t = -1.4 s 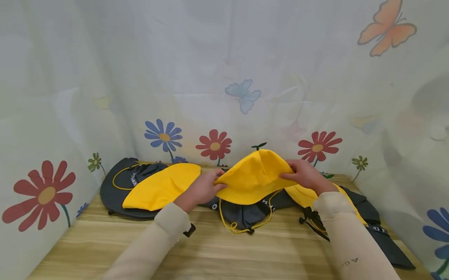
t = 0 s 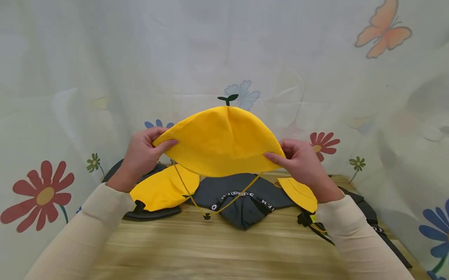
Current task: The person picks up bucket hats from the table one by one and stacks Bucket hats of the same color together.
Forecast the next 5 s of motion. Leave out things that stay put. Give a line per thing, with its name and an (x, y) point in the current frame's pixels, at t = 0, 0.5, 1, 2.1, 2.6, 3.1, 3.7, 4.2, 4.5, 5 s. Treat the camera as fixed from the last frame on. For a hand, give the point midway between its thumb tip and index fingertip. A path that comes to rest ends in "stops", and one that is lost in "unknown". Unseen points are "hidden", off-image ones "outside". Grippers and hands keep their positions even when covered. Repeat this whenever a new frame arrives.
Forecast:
yellow bucket hat with sprout: (221, 142) (206, 165) (198, 201) (197, 244) stops
left hand: (182, 139) (167, 159) (163, 193) (170, 232) (210, 251) (208, 249) stops
right hand: (268, 154) (254, 179) (247, 210) (236, 242) (217, 269) (215, 264) (221, 254) (267, 211) (296, 198) (327, 194)

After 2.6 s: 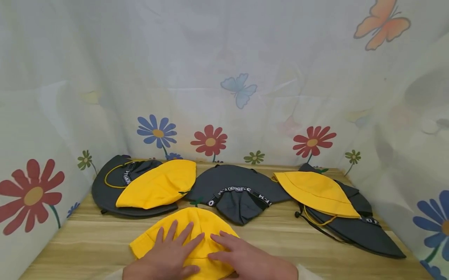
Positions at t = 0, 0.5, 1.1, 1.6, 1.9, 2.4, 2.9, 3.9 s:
right hand: (215, 266) (213, 261) (219, 251) (264, 207) (293, 193) (323, 188) (327, 193) (336, 193)

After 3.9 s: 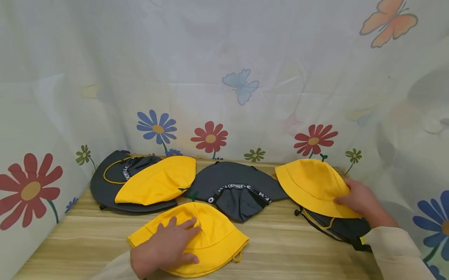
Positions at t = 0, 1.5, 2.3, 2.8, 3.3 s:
yellow bucket hat with sprout: (316, 187) (304, 143) (288, 161) (279, 165) (281, 148)
left hand: (206, 242) (205, 242) (213, 161) (235, 154) (233, 144)
right hand: (337, 192) (334, 155) (315, 165) (309, 167) (314, 149)

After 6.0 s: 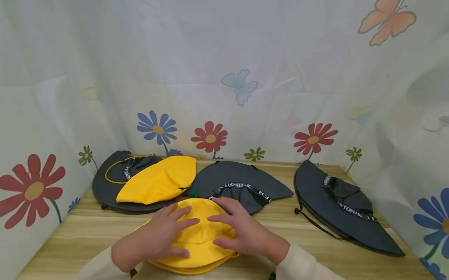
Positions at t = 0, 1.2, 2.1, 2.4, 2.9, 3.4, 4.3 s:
yellow bucket hat with sprout: (159, 180) (159, 180) (166, 177) (168, 176) (168, 170) (169, 154) (204, 115)
left hand: (199, 234) (201, 234) (169, 190) (164, 185) (154, 180) (150, 154) (177, 116)
right hand: (215, 228) (207, 237) stops

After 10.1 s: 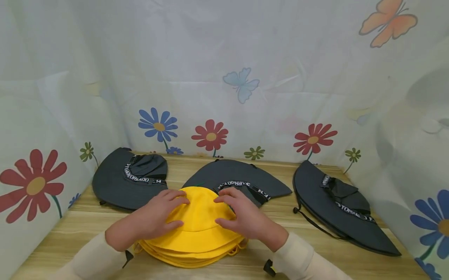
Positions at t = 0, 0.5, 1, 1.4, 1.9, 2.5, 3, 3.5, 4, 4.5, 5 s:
dark gray bucket hat with lettered band: (340, 205) (340, 205) (340, 205) (340, 205) (340, 205) (340, 205) (336, 201) (337, 195) (337, 176) (325, 162) (300, 171)
left hand: (191, 211) (203, 227) stops
right hand: (219, 211) (211, 231) (210, 231) (223, 216) (299, 189) (347, 210) (356, 213) (359, 205) (360, 187) (355, 172) (338, 180)

